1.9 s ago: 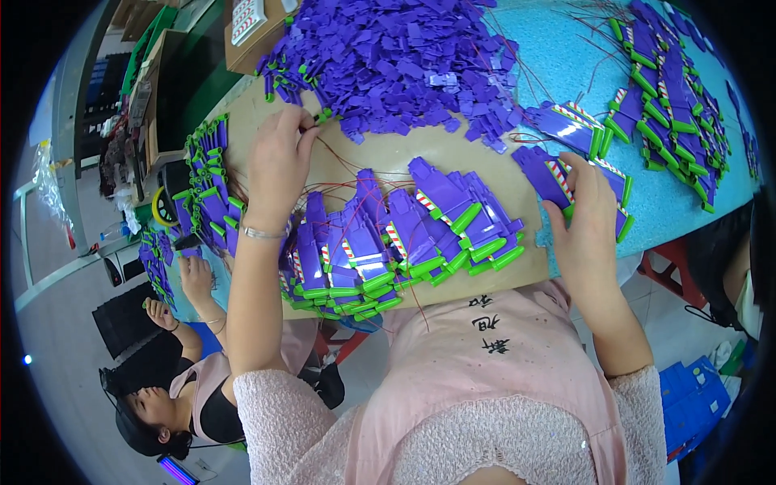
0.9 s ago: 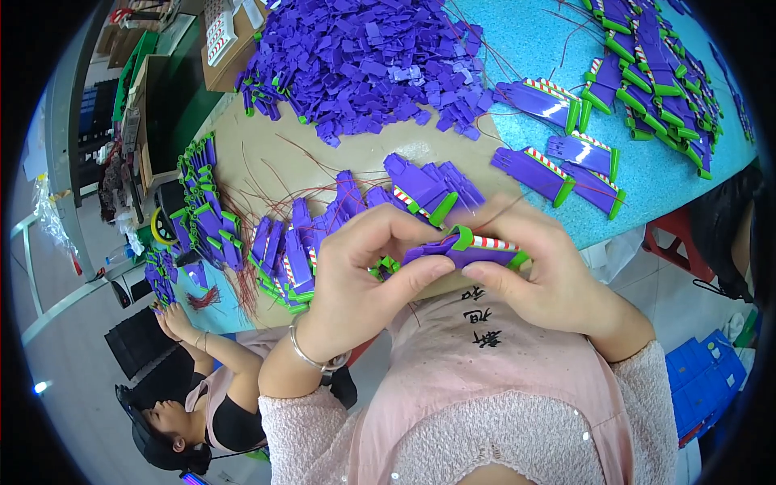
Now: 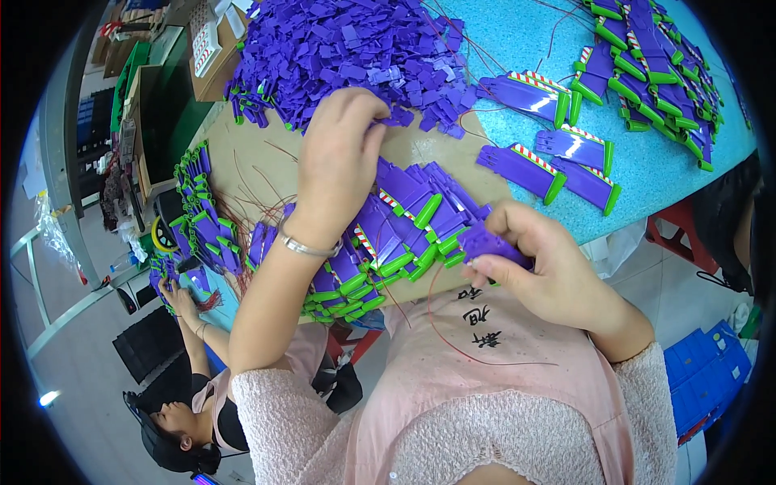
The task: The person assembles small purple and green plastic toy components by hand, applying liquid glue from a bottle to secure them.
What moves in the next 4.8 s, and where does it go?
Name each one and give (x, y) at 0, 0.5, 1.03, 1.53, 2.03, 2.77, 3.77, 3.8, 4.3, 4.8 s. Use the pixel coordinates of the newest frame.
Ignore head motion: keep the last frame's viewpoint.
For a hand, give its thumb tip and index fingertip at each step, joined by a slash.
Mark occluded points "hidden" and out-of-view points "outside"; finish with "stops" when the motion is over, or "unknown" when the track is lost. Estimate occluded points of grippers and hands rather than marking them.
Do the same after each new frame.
purple toy wing with green tip: (495, 247) (476, 241) (454, 251) (396, 219) stops
purple toy wing with green tip: (521, 171) (521, 171) (521, 171) (522, 185) (503, 195) (504, 207) (474, 245) (476, 247) (479, 241) (484, 271)
small purple and green hinge piece: hidden hidden hidden hidden (274, 100) (267, 85) (450, 225) (451, 229) hidden hidden
left hand: (382, 126)/(384, 110) (438, 243)/(441, 183) (422, 209)/(420, 205) (282, 118)/(284, 107) (272, 102)/(271, 97) (253, 85)/(257, 71) (435, 238)/(438, 185) (436, 242)/(441, 192) (310, 197)/(351, 243) (350, 133)/(352, 117)
right hand: (474, 272)/(479, 259) (466, 251)/(469, 245) (471, 249)/(476, 227) (511, 196)/(509, 161) (490, 210)/(485, 198) (490, 218)/(485, 210) (466, 242)/(467, 255) (461, 253)/(467, 261) (471, 256)/(442, 204) (462, 287)/(475, 276)

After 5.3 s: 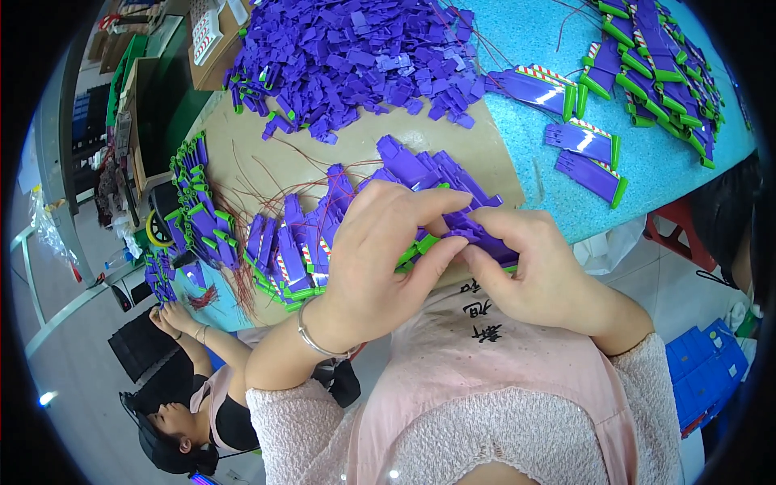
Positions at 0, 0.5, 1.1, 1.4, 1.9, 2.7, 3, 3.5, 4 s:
purple toy wing with green tip: (483, 235) (484, 243) (390, 236) stops
purple toy wing with green tip: (582, 141) (582, 141) (590, 143) (582, 153) (470, 220) (478, 215) (490, 232) (466, 218) (469, 239)
small purple and green hinge piece: hidden hidden (275, 121) (282, 121) (391, 220) (417, 191) (435, 228) hidden hidden
left hand: (447, 240)/(460, 197) (452, 230)/(444, 204) (318, 159)/(316, 147) (280, 130)/(280, 114) (431, 239)/(425, 209) (437, 225)/(419, 158) (440, 249)/(439, 220) (243, 123)/(277, 147) (289, 142)/(283, 143)
right hand: (468, 251)/(468, 246) (465, 252)/(481, 249) (599, 158)/(607, 121) (576, 167)/(577, 141) (472, 221)/(459, 230) (473, 205)/(457, 227) (457, 257)/(452, 222) (457, 241)/(433, 200) (439, 255)/(443, 254)

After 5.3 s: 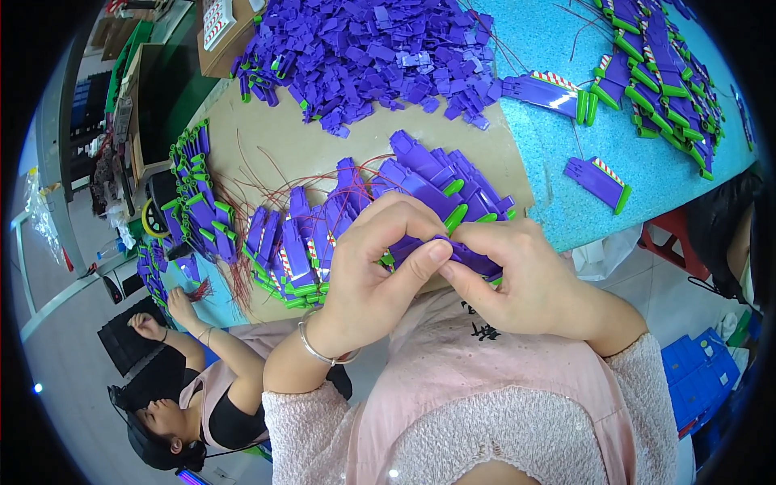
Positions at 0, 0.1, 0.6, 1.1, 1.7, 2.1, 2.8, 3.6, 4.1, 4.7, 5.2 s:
purple toy wing with green tip: (470, 258) (470, 258) (429, 242) (377, 239) (377, 239) (377, 239) (377, 239) hidden hidden hidden hidden
purple toy wing with green tip: (598, 183) (598, 183) (598, 183) (592, 186) (457, 226) (466, 250) (488, 214) (496, 222) (490, 223) (377, 235) (377, 235)
purple toy wing with green tip: (544, 96) (544, 96) (544, 96) (544, 96) (544, 96) (544, 96) (544, 96) (544, 96) (544, 96) (549, 99) (543, 123)
small purple and green hinge piece: hidden hidden hidden hidden (409, 191) (449, 230) hidden hidden hidden hidden hidden
left hand: (449, 250)/(436, 243) (451, 248)/(435, 241) (387, 215)/(382, 205) (278, 95)/(269, 101) (401, 221)/(384, 162) (438, 255)/(446, 214) (315, 64)/(352, 143) (466, 205)/(447, 191) (458, 209)/(452, 206) (313, 171)/(311, 169) (285, 117)/(263, 87)
right hand: (451, 270)/(462, 263) (450, 266)/(466, 263) (490, 259)/(484, 235) (599, 197)/(602, 168) (469, 218)/(452, 239) (461, 262)/(459, 267) (503, 240)/(482, 202) (478, 223)/(467, 221) (461, 230)/(477, 238) (567, 117)/(566, 79) (544, 132)/(550, 121)

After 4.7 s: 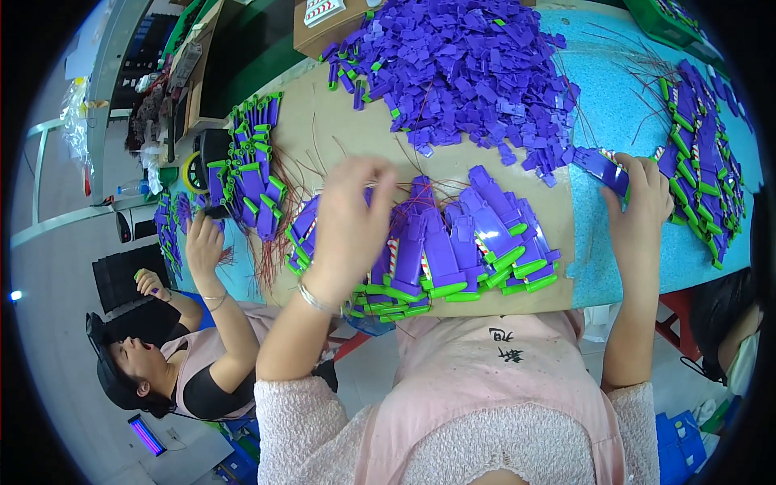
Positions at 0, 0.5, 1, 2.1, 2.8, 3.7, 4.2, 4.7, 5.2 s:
purple toy wing with green tip: (604, 171) (594, 191) (523, 238) (520, 277) (521, 279) (536, 266) (429, 250) hidden hidden
purple toy wing with green tip: hidden (618, 171) (618, 171) (618, 171) (618, 171) (618, 171) (612, 173) (549, 232) (547, 265)
small purple and green hinge piece: (359, 95) (369, 104) (484, 197) hidden hidden hidden hidden hidden hidden
small purple and green hinge piece: hidden hidden hidden hidden hidden hidden (369, 98) (502, 194) hidden
left hand: (388, 178)/(386, 176) (370, 118)/(356, 82) (478, 229)/(471, 165) (495, 132)/(508, 140) (502, 159)/(515, 153) (526, 249)/(523, 240) (368, 101)/(359, 91) (500, 213)/(493, 170) (543, 255)/(525, 251)
right hand: (614, 189)/(622, 157) (593, 199)/(601, 191) (543, 241)/(523, 257) (548, 276)/(524, 260) (531, 293)/(529, 283) (527, 272)/(529, 269) (616, 185)/(628, 151) (551, 223)/(533, 247) (514, 283)/(532, 194)

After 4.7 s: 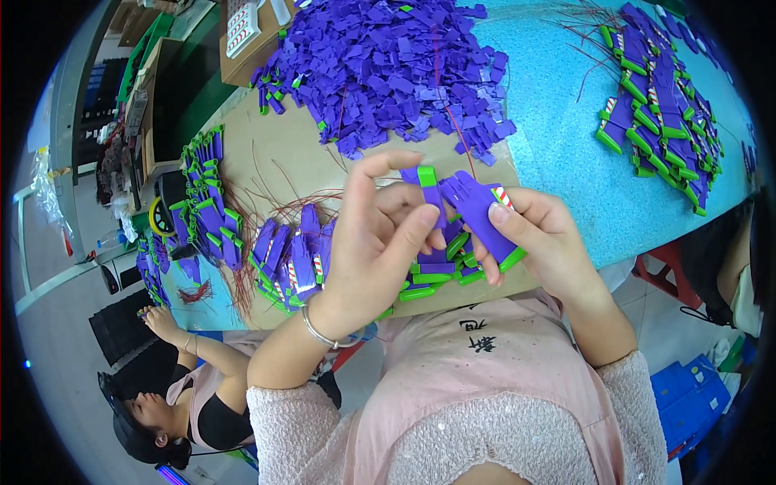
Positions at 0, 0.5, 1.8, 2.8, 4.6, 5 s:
purple toy wing with green tip: (484, 218) (486, 253) (533, 256) (519, 248) (437, 216) (437, 216)
left hand: (429, 208)/(417, 165) (491, 241)/(471, 240) (480, 115)/(474, 101) (490, 231)/(493, 204) (393, 215)/(398, 197) (421, 243)/(428, 227)
right hand: (491, 207)/(478, 235) (461, 275)/(460, 181) (521, 269)/(531, 262) (499, 254)/(499, 247) (595, 290)/(594, 283) (592, 277)/(591, 271)

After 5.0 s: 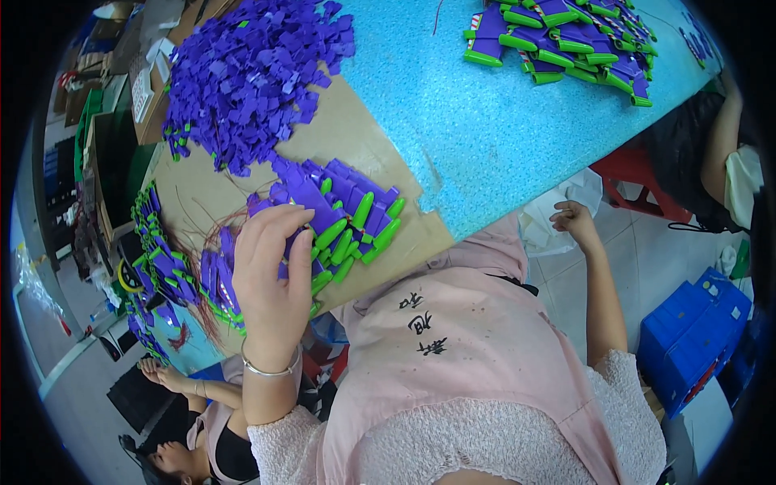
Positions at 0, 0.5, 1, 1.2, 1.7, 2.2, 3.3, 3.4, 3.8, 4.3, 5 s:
purple toy wing with green tip: (310, 202) (310, 202) (310, 202) (310, 202) (310, 202) (310, 202) (291, 235) (287, 245) (350, 202) (304, 243) (358, 227)
stack of purple and green toy wings with red wires: (303, 239) (303, 239) (303, 239) (303, 239) (303, 239) (290, 251) (230, 216) (222, 225) (252, 188) (233, 208) (233, 208)
white glue bottle with needle tip: hidden hidden hidden hidden hidden hidden (149, 26) (149, 26) (149, 26) (203, 13) (380, 313)
left hand: (301, 235)/(301, 217) (289, 289)/(293, 277) (282, 292)/(282, 281) (284, 294)/(284, 283) (291, 295)/(293, 286) (209, 329)/(201, 317) (158, 186)/(160, 177) (141, 213)/(138, 202) (343, 262)/(333, 233) (285, 287)/(284, 271) (359, 272)/(338, 255)
right hand: (558, 218)/(554, 212) (545, 215)/(545, 217) (545, 220)/(542, 221) (543, 223)/(549, 227) (542, 236)/(550, 228) (414, 264)/(368, 193) (288, 293)/(272, 229) (304, 275)/(289, 207) outside outside (425, 243)/(407, 235)

